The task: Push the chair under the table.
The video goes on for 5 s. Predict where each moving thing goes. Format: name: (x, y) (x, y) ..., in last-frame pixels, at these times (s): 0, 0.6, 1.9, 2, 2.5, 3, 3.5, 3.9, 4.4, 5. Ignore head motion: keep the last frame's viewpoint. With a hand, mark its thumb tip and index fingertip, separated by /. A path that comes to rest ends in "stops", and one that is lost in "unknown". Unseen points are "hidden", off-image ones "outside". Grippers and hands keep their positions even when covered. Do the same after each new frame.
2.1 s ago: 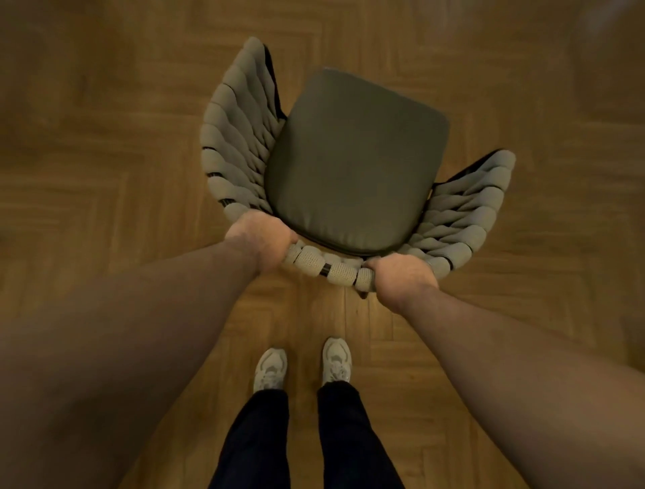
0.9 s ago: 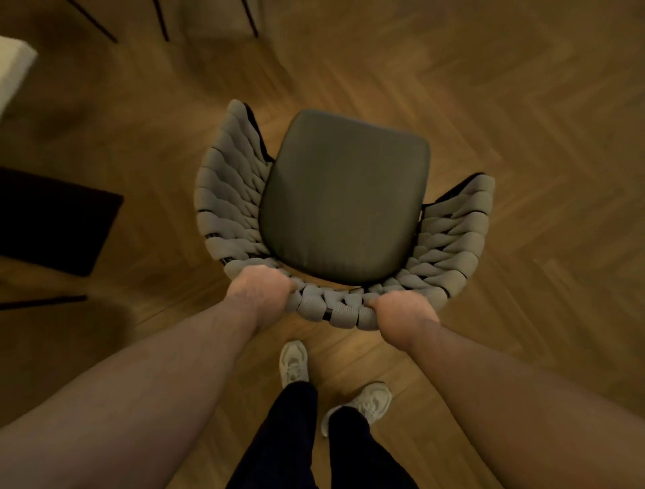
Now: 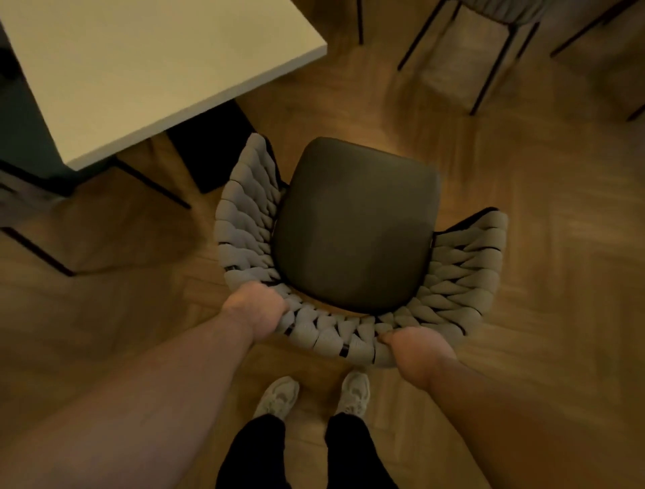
woven chair with olive seat: (355, 240) (294, 244) (283, 248) (281, 251) (270, 256) (284, 249) stops
left hand: (272, 309)/(281, 307) (266, 362)/(276, 354) (271, 376)/(284, 364) (272, 381)/(284, 368) (300, 318)/(298, 314) (470, 171)/(465, 146) (509, 84)/(499, 49) (498, 9)/outside outside outside
right hand: (403, 346)/(378, 333) (391, 304)/(375, 303) (380, 308)/(374, 306) (381, 313)/(374, 309) (416, 279)/(406, 273) (601, 172)/(582, 157) (633, 78)/(615, 61) outside outside outside

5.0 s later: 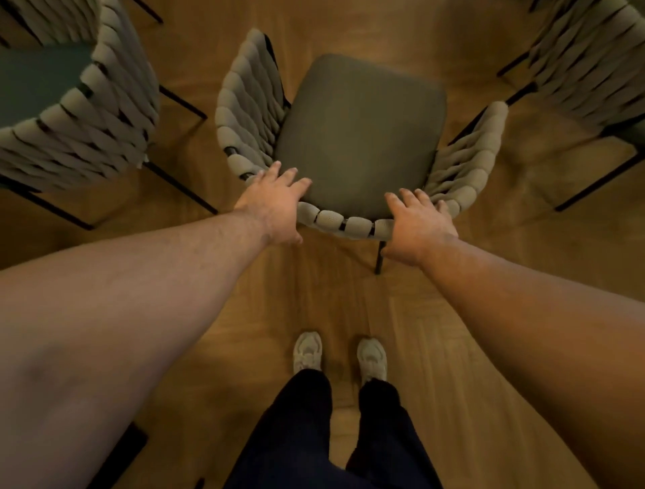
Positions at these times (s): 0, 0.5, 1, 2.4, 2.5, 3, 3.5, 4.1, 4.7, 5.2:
woven chair with olive seat: (358, 146) (355, 149) (328, 197) (165, 347) (165, 349) (148, 368) (135, 366) (128, 367) (78, 362) (65, 365)
left hand: (306, 239)/(309, 172) (299, 222)/(306, 215) (283, 307)/(287, 303) outside outside (226, 487)/(217, 464) (218, 447)/(219, 434) (215, 356)/(215, 353) (157, 318)/(155, 312) (157, 296)/(152, 309)
right hand: (384, 244)/(390, 185) (385, 238)/(381, 230) (374, 315)/(360, 299) (255, 389)/(240, 399) (264, 374)/(247, 385) (219, 310)/(218, 325) (179, 275)/(178, 299) (117, 240)/(125, 256) (44, 230)/(55, 242) (20, 222)/(24, 242)

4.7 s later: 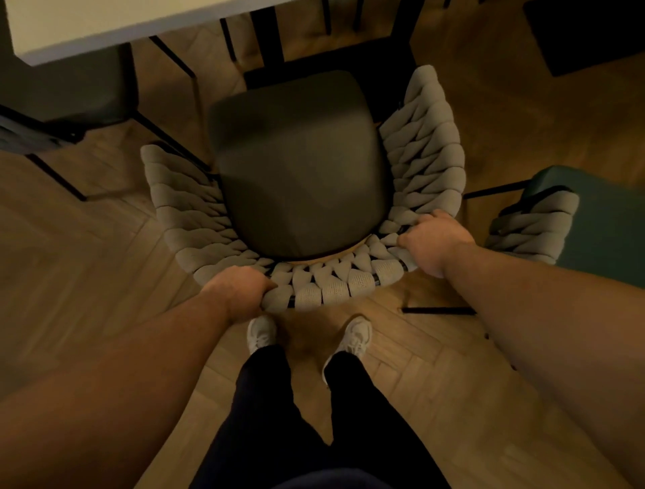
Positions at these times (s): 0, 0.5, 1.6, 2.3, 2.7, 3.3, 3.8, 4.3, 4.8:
woven chair with olive seat: (305, 187) (304, 183) (350, 178) stops
woven chair with teal seat: (579, 227) (579, 227) (579, 227) outside outside outside outside outside outside
left hand: (262, 301)/(278, 291) (278, 315)/(284, 289) (568, 411)/(616, 367) (574, 395)/(586, 390) (574, 325)/(583, 323) (563, 265)/(565, 264) (589, 225)/(595, 212) (615, 204)/(618, 194) (598, 216)/(605, 206)
right hand: (414, 250)/(403, 244) (427, 248)/(412, 231) outside outside/(643, 426) outside outside/(628, 270) outside outside outside

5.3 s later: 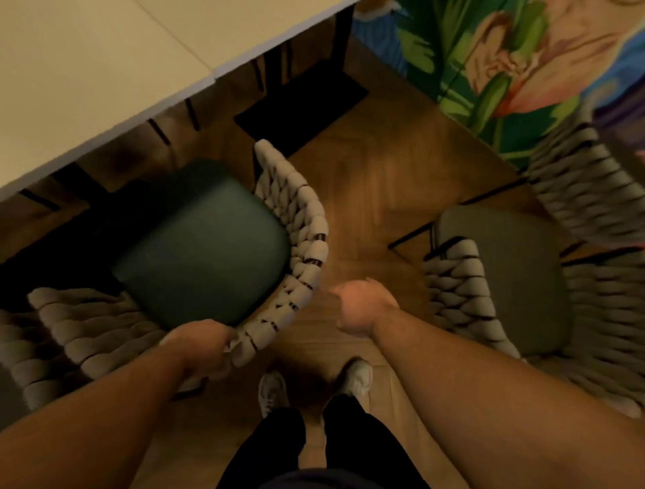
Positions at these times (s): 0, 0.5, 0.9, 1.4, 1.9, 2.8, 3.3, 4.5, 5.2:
woven chair with teal seat: (202, 257) (228, 248) stops
woven chair with olive seat: (524, 292) (524, 292) (524, 292) (524, 292) (527, 296) (478, 244) (426, 192) (366, 139) (369, 138)
left hand: (227, 363)/(234, 347) (392, 319)/(403, 272) (538, 374)/(554, 327) (577, 417)/(588, 361) (576, 418)/(572, 382) (511, 324)/(510, 312) (477, 252)/(476, 243) (422, 181)/(423, 168) (418, 185)/(413, 174)
right hand: (335, 319)/(327, 293) (519, 355)/(529, 331) (641, 417)/(643, 383) outside outside/(631, 381) (577, 310)/(543, 298) (522, 220)/(500, 224) (448, 136)/(437, 146) (454, 143)/(443, 149)

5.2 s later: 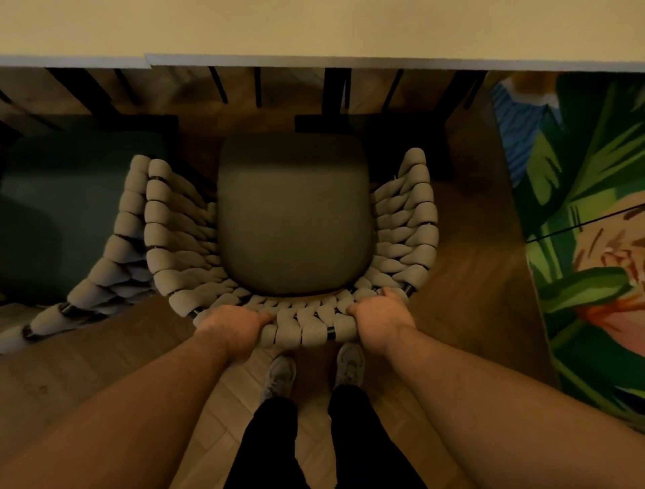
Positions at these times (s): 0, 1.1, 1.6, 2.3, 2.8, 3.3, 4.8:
woven chair with olive seat: outside outside outside outside (533, 448) (505, 365) (513, 223)
left hand: (252, 335)/(276, 316) (547, 480)/(598, 451) outside outside outside (458, 420)/(450, 418) (584, 300)/(578, 293)
right hand: (360, 322)/(350, 315) outside outside outside outside outside outside

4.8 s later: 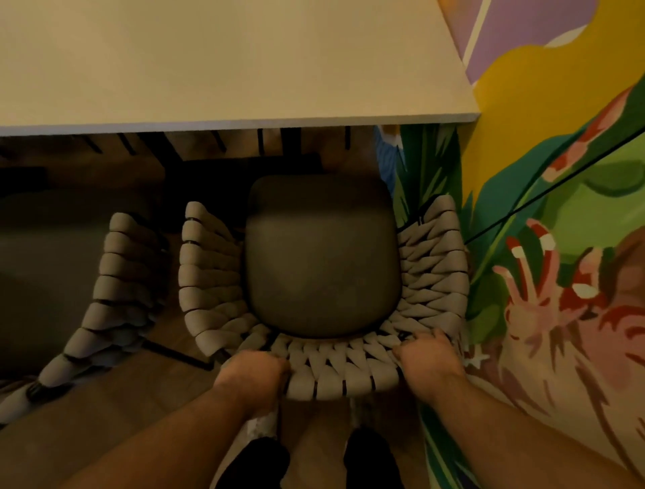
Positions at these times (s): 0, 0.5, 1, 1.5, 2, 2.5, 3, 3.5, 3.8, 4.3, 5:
woven chair with olive seat: (71, 287) (71, 287) (71, 287) (71, 287) (71, 287) (71, 287) (71, 287) (58, 299) (63, 299) (98, 283) (112, 280)
woven chair with olive seat: (322, 274) (329, 266) (333, 265) (333, 264) (337, 262) (345, 254) stops
left hand: (281, 383)/(289, 372) (287, 361)/(298, 352) (298, 358)/(311, 351) (299, 358)/(315, 349) (282, 377)/(302, 350) (26, 425)/(40, 355) outside outside outside outside outside
right hand: (411, 354)/(403, 347) (419, 345)/(411, 338) (429, 335)/(419, 332) (430, 337)/(423, 331) (414, 354)/(411, 346) (191, 362)/(193, 329) (19, 370)/(32, 324) outside outside (33, 401)/(44, 397) (58, 404)/(69, 392)

